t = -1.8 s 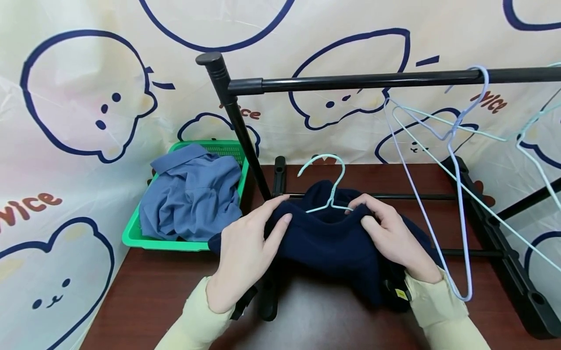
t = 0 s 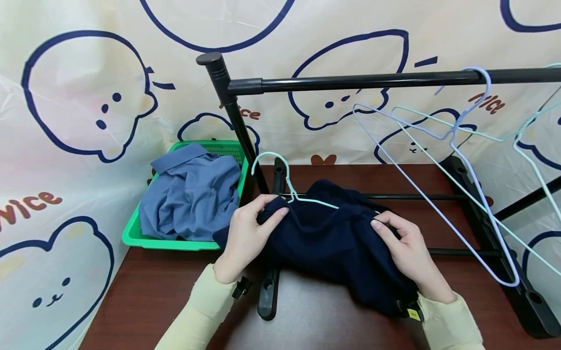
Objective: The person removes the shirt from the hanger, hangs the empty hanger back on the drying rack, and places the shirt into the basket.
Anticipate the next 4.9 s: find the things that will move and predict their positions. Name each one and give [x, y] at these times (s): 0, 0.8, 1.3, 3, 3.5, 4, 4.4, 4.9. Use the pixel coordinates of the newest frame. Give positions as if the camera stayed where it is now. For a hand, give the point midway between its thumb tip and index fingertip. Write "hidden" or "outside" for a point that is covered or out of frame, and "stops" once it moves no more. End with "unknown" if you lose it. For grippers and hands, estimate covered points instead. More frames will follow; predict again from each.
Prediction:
navy blue shirt: [329, 243] [326, 245] [320, 240] [336, 241] [328, 245] [327, 244] [321, 244] [313, 250]
mint green wire hanger: [295, 200] [285, 199] [267, 186] [299, 193] [302, 194] [292, 194] stops
left hand: [280, 205] [281, 200] [263, 187] [294, 195] [294, 199] [286, 198] [284, 199] [288, 200]
right hand: [367, 224] [364, 220] [376, 220] [309, 241] unknown

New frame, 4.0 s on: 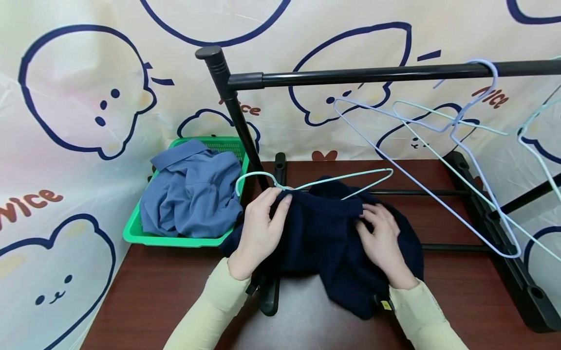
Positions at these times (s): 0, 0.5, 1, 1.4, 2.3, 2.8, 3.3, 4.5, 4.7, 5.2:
navy blue shirt: [329, 241] [322, 241] [316, 248] [321, 251] [324, 259] stops
mint green wire hanger: [294, 191] [293, 191] [298, 191] [296, 193] [314, 211] [318, 214] [339, 210] [373, 219] [377, 220] [383, 223]
left hand: [287, 195] [285, 196] [290, 197] [284, 207] [307, 218] [307, 221] [306, 222] [306, 222] [309, 222] [304, 218]

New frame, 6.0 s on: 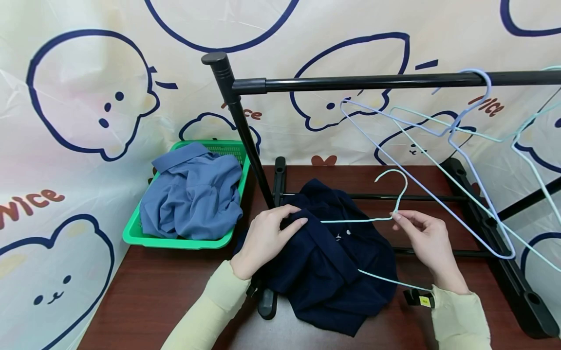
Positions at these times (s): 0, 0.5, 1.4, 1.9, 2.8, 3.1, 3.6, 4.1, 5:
mint green wire hanger: [388, 229] [397, 230] [421, 233] [423, 231] [428, 228] [439, 224] [465, 219] [482, 218] [510, 218]
left hand: [298, 216] [294, 212] [288, 196] [300, 167] [323, 90] [325, 86] [321, 78] [321, 79] unknown
right hand: [388, 214] [397, 215] [424, 215] [428, 214] [435, 212] [445, 208] [476, 204] [497, 202] [531, 207]

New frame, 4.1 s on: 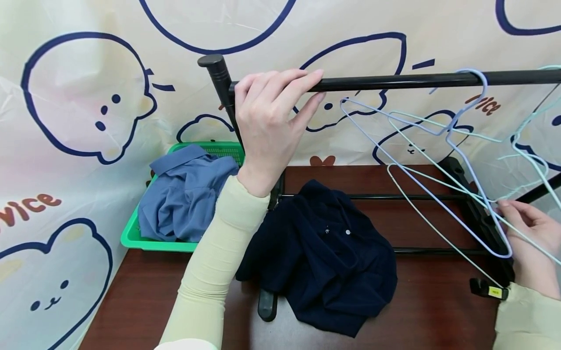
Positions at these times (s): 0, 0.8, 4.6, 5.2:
mint green wire hanger: [480, 217] [508, 217] hidden [521, 157]
right hand: [494, 201] [528, 206] unknown

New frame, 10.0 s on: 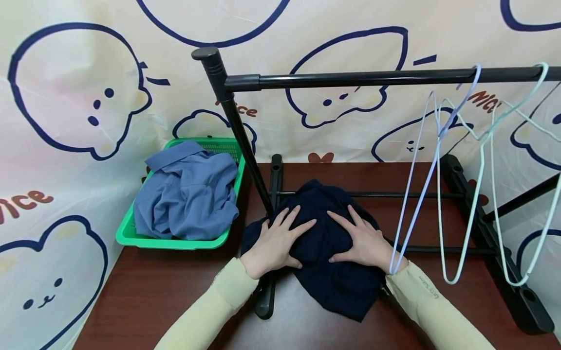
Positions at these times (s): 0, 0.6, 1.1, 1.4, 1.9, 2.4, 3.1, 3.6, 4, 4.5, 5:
navy blue shirt: [320, 248] [313, 239] [296, 241] [270, 235] [194, 195] [169, 158] [185, 188] stops
left hand: [304, 243] [297, 233] [280, 210] [251, 202] [163, 160] [145, 120] [177, 165] [190, 188] [189, 199] stops
right hand: [323, 235] [320, 228] [296, 230] [270, 228] [208, 197] [183, 154] [204, 173] [194, 207] [196, 213] stops

